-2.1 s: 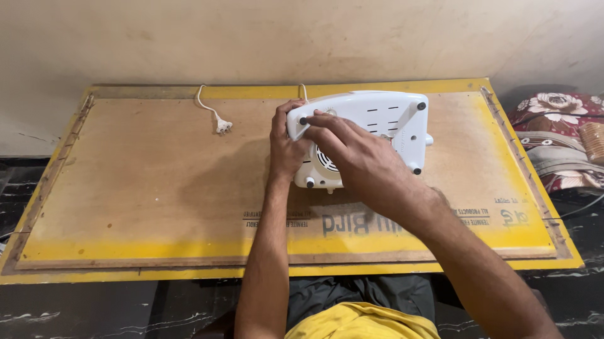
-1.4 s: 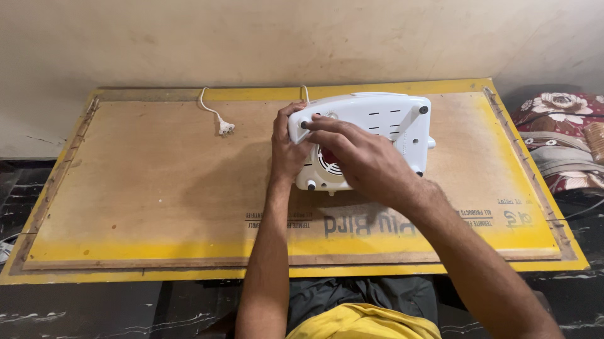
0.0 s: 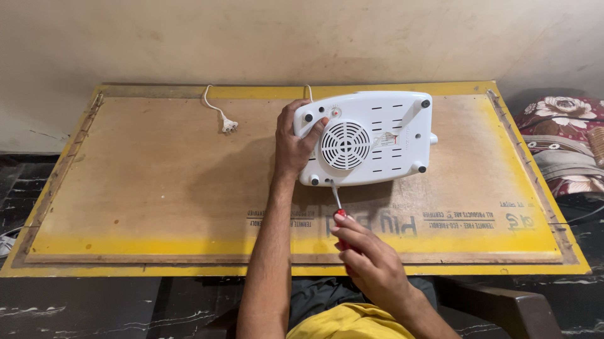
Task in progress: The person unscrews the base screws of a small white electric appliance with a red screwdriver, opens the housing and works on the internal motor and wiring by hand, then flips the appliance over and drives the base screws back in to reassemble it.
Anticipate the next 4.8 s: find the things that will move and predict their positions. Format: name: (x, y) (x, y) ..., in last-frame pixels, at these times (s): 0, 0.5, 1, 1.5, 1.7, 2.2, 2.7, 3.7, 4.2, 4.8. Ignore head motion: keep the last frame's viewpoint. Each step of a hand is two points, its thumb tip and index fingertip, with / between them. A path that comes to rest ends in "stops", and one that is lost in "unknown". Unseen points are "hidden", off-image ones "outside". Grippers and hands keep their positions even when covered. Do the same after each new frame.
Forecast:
red-handled screwdriver: (341, 218) (334, 211) (328, 216) (336, 203) (332, 208) (332, 209) (333, 199) (332, 195) (332, 199) (335, 195)
left hand: (326, 121)/(307, 103) (324, 120)/(306, 102) (324, 122)/(306, 104) (322, 121)/(305, 103) (322, 122)/(306, 104) (322, 123)/(305, 104) (322, 121)/(305, 104) (322, 100)/(305, 100) stops
right hand: (337, 254)/(345, 250) (332, 239)/(336, 233) (327, 229)/(317, 222) (324, 218)/(339, 212) (327, 230)/(325, 218) (322, 234)/(332, 225) (330, 236)/(324, 221) (327, 218)/(325, 201) (335, 223)/(329, 194) (330, 213)/(337, 200)

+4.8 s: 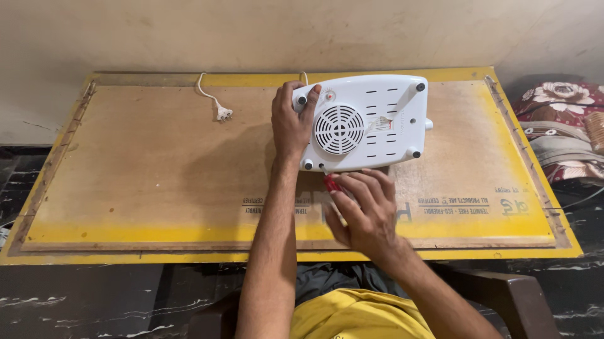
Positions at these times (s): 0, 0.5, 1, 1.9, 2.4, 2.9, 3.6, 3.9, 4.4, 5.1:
red-handled screwdriver: (332, 185) (331, 185) (332, 189) (334, 185) (333, 180) (328, 191) (325, 183) (326, 196) (327, 185) (326, 188)
right hand: (328, 203)/(334, 190) (336, 209)/(324, 193) (322, 204)/(336, 186) (330, 211)/(328, 186) (351, 222)/(327, 207) (328, 206)/(313, 191) (317, 210)/(318, 186) (336, 218)/(321, 181) (332, 214)/(321, 189) (327, 221)/(324, 195)

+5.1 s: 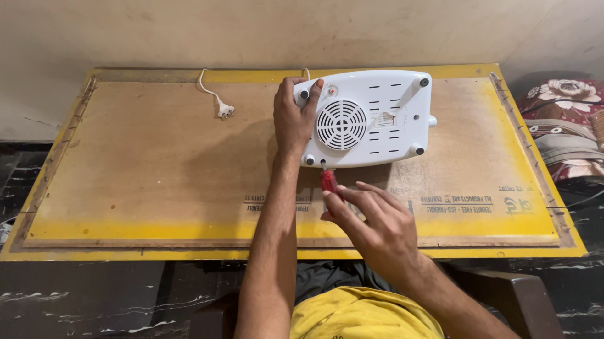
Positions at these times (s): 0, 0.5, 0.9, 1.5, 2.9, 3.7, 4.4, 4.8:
right hand: (329, 218)/(326, 192) (335, 224)/(320, 198) (323, 216)/(325, 194) (335, 215)/(326, 198) (326, 211)/(327, 196) (328, 211)/(323, 196) (333, 211)/(319, 194) (322, 204)/(330, 184)

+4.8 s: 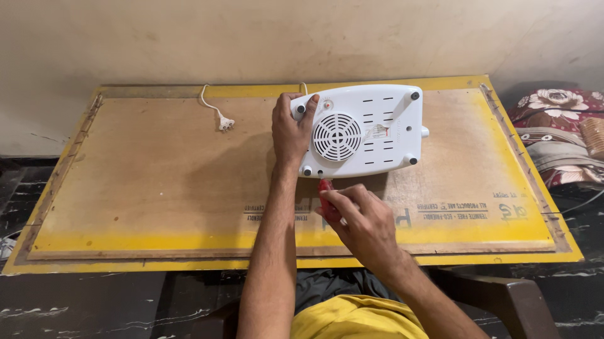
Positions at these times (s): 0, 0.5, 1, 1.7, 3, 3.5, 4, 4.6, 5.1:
red-handled screwdriver: (326, 193) (374, 214) (358, 179) (339, 158) (319, 140) (322, 125) (318, 134) (326, 129) (330, 133)
left hand: (317, 98)/(301, 99) (319, 98)/(303, 98) (292, 105)/(304, 100) (294, 111)/(304, 105) (292, 112)/(303, 106) (291, 113)/(302, 106) (298, 113)/(303, 106) (302, 112)/(305, 107) (303, 109)/(307, 105)
right hand: (321, 214)/(328, 194) (371, 246)/(386, 230) (357, 214)/(371, 198) (333, 191)/(344, 175) (316, 168)/(319, 146) (326, 153)/(321, 128) (314, 157)/(315, 136) (326, 151)/(320, 137) (328, 152)/(330, 136)

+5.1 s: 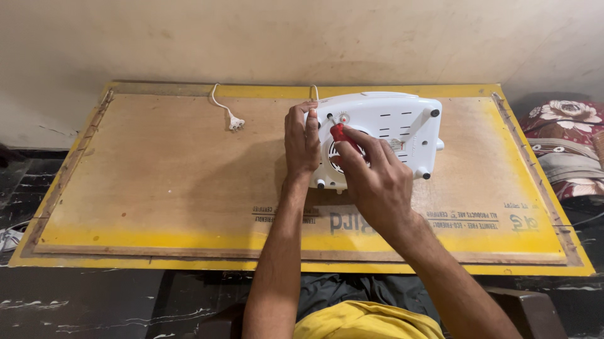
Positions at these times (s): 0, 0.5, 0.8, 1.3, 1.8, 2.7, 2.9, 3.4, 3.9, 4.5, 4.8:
white electric appliance: (374, 139) (374, 138) (374, 140) (371, 137) (371, 143) (365, 140) (365, 141) (360, 142) (352, 139) stops
red-handled screwdriver: (340, 137) (341, 139) (338, 136) (338, 131) (528, 182) (438, 156) (439, 160) (433, 170) (451, 193) (464, 168) (447, 161)
left hand: (312, 112)/(316, 108) (312, 111)/(315, 107) (310, 113)/(314, 108) (309, 107)/(313, 105) (333, 119)/(317, 104) (327, 112)/(315, 96) (327, 115)/(314, 99) (353, 108)/(326, 92) (391, 116)/(356, 102) stops
right hand: (337, 156)/(340, 139) (339, 159)/(348, 137) (330, 158)/(334, 145) (325, 136)/(348, 134) (507, 153)/(521, 155) (413, 153)/(433, 125) (413, 157)/(432, 135) (408, 162)/(423, 143) (460, 155)/(459, 161) (487, 175)/(501, 174) (461, 170)/(477, 165)

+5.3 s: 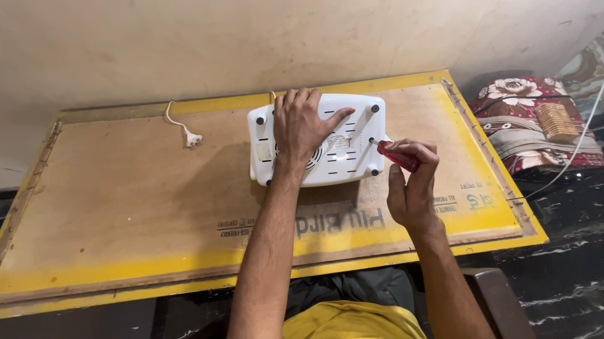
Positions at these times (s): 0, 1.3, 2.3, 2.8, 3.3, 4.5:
right hand: (396, 164)/(403, 150) (388, 170)/(399, 154) (411, 171)/(391, 147) (396, 160)/(400, 137) (409, 165)/(384, 139) (394, 167)/(389, 146)

